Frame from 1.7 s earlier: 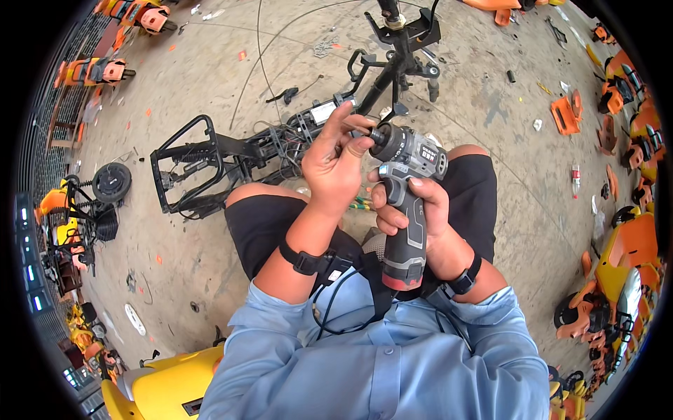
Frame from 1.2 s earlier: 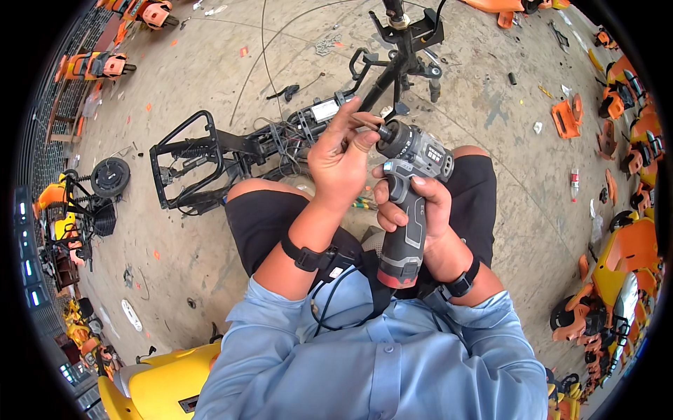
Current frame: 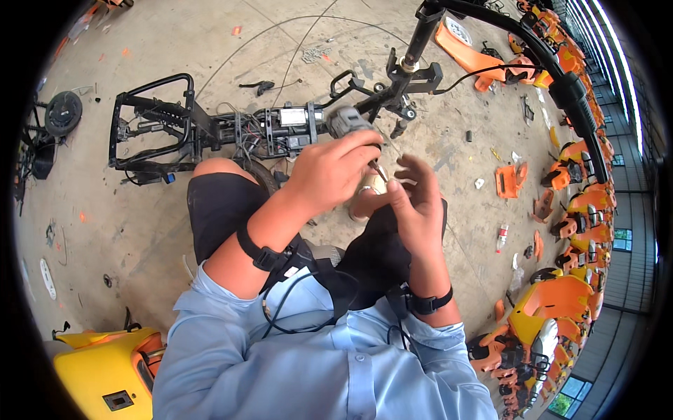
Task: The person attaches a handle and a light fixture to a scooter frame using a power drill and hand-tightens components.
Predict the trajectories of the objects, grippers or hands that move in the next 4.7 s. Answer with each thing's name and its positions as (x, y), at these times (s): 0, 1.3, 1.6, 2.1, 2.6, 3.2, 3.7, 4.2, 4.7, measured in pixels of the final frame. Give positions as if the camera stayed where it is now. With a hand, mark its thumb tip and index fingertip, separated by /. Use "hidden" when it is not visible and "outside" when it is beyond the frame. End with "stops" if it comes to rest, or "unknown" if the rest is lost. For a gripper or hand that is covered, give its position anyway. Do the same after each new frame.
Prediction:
grey cordless power drill: (350, 128) (341, 174) (342, 192) (342, 170) (350, 172) (357, 162) (369, 212) (499, 228) (521, 215)
metal driver bit: (380, 171) (368, 150) (366, 155) (356, 142) (369, 155) (390, 163) (380, 187) (552, 211) (550, 144)
spare metal driver bit: hidden hidden hidden hidden hidden hidden hidden (321, 107) (384, 149)
left hand: (360, 166)/(372, 153) (354, 156)/(364, 142) (354, 162)/(363, 148) (360, 165)/(333, 104) (367, 177)/(339, 129) (377, 179)/(342, 119) (375, 213)/(401, 159) (322, 119)/(322, 98) (391, 133)/(401, 125)
right hand: (387, 185)/(403, 159) (369, 157)/(374, 155) (366, 164)/(373, 162) (327, 195)/(334, 186) (349, 200)/(363, 175) (389, 167)/(398, 161) (407, 227)/(338, 216) (496, 240)/(509, 173) (487, 192)/(511, 178)

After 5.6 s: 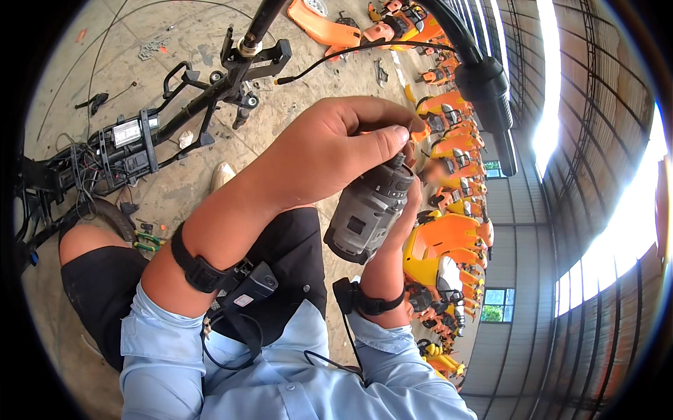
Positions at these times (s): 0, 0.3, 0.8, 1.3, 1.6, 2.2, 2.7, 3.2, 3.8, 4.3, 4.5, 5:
grey cordless power drill: (370, 208) (366, 212) (377, 202) (402, 170) (417, 162) (442, 174) (453, 174) (448, 174) (384, 131) (391, 153) (394, 157) (402, 157)
metal driver bit: (406, 145) (393, 151) (407, 133) (447, 100) (453, 92) hidden hidden hidden hidden hidden hidden (460, 99)
spare metal driver bit: hidden hidden (310, 104) (349, 147) hidden hidden hidden hidden hidden hidden hidden hidden
left hand: (402, 136)/(417, 129) (393, 141)/(397, 122) (342, 111)/(335, 101) (400, 164)/(398, 119) (413, 235)/(418, 114) (409, 256)/(439, 154) (438, 256)/(446, 151) (427, 254)/(429, 140) (408, 176)/(399, 132) (383, 187)/(393, 151) (386, 192)/(396, 153) (393, 196)/(397, 146)
right hand: (387, 177)/(378, 165) (366, 191)/(397, 169) (371, 189)/(401, 163) (391, 162)/(442, 140) (463, 170)/(424, 131) (462, 181)/(434, 148) (470, 189)/(441, 163) (412, 161)/(391, 157) (378, 153)/(362, 156) (533, 177)/(519, 157) (532, 98)/(518, 107) (462, 119)/(484, 108)

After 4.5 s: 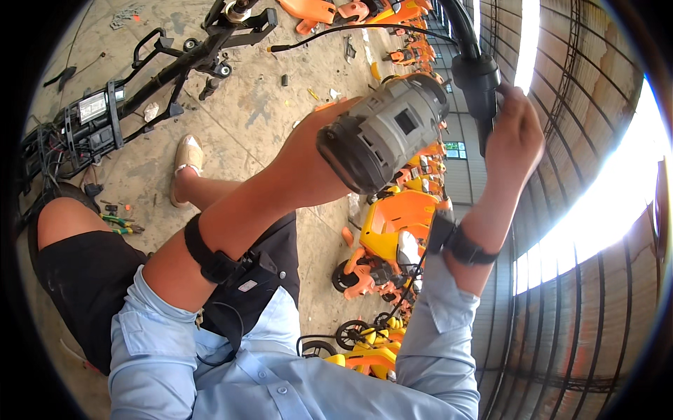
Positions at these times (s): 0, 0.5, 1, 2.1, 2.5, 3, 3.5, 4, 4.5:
grey cordless power drill: (383, 134) (390, 135) (393, 134) (383, 130) (360, 106) (353, 103) (364, 112) (373, 127) (384, 123)
metal driver bit: hidden (451, 87) hidden hidden (437, 76) (430, 71) (436, 75) hidden hidden
left hand: (372, 167)/(387, 130) (379, 171)/(386, 124) (382, 172)/(381, 114) (384, 175)/(386, 148) (360, 150)/(371, 126) (352, 142)/(363, 122) (366, 153)/(374, 121) (370, 163)/(380, 130) (371, 164)/(377, 133)
right hand: (516, 96)/(500, 100) (448, 105)/(469, 97) (458, 108)/(467, 101) (451, 112)/(457, 105) (448, 114)/(458, 102) (447, 112)/(457, 99) (448, 112)/(456, 97) (449, 113)/(457, 97) (452, 112)/(461, 100)

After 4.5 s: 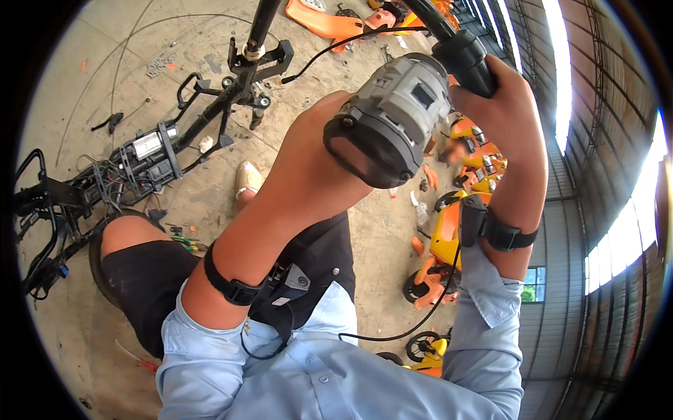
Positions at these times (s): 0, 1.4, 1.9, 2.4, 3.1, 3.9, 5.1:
grey cordless power drill: (387, 120) (421, 143) (433, 146) (415, 144) (365, 132) (371, 128) (355, 109)
left hand: (383, 162)/(383, 131) (413, 168)/(393, 123) (397, 169)/(385, 131) (371, 155)/(358, 123) (372, 159)/(360, 121) (368, 148)/(358, 117) (334, 145)/(331, 100)
right hand: (458, 93)/(467, 80) (464, 91)/(470, 75) (467, 99)/(465, 86) (453, 105)/(460, 94) (453, 107)/(462, 96) (453, 101)/(461, 91) (470, 81)/(488, 73)

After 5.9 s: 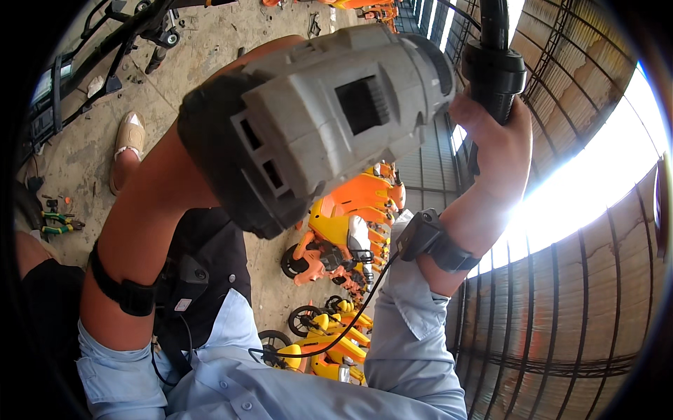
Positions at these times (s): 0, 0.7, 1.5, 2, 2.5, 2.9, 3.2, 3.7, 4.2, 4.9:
grey cordless power drill: (316, 121) (312, 80) (279, 96) (160, 241) (113, 259) (91, 229) (98, 201) (86, 193) (78, 197) (83, 159)
metal driver bit: hidden hidden (417, 57) (353, 115) (223, 206) (167, 157) (169, 132) hidden hidden hidden
left hand: (266, 159)/(288, 99) (281, 145)/(305, 116) (294, 149)/(323, 116) (266, 289)/(276, 210) (174, 311)/(166, 242) (140, 281)/(136, 223) (135, 254)/(137, 214) (80, 237)/(66, 123) (92, 208)/(99, 161) (86, 168)/(88, 145)
right hand: (449, 100)/(462, 93) (441, 102)/(460, 96) (451, 78)/(452, 82) (457, 201)/(444, 150) (197, 242)/(188, 192) (182, 154)/(161, 147) (184, 127)/(162, 132) (135, 186)/(131, 173) (90, 193)/(99, 182) (114, 142)/(122, 137)

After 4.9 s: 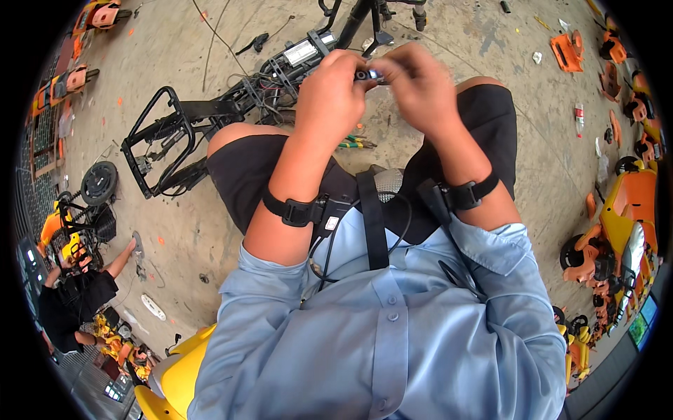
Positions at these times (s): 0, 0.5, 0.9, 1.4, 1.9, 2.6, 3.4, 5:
grey cordless power drill: (357, 76) (326, 65) (333, 75) (341, 86) (350, 87) (362, 58) (352, 62) (361, 61)
spare metal driver bit: hidden hidden hidden (395, 95) (399, 89) (392, 42) (366, 61) hidden
left hand: (362, 81)/(361, 67) (320, 70)/(306, 58) (326, 82)/(314, 69) (339, 94)/(332, 80) (345, 96)/(336, 82) (369, 74)/(353, 60) (355, 75)/(352, 62) (368, 85)/(366, 79)
right hand: (381, 60)/(390, 58) (380, 90)/(393, 83) (389, 75)/(368, 52) (408, 52)/(389, 65) (418, 46)/(395, 55) (406, 45)/(386, 46) (360, 72)/(364, 58) (376, 65)/(387, 67)

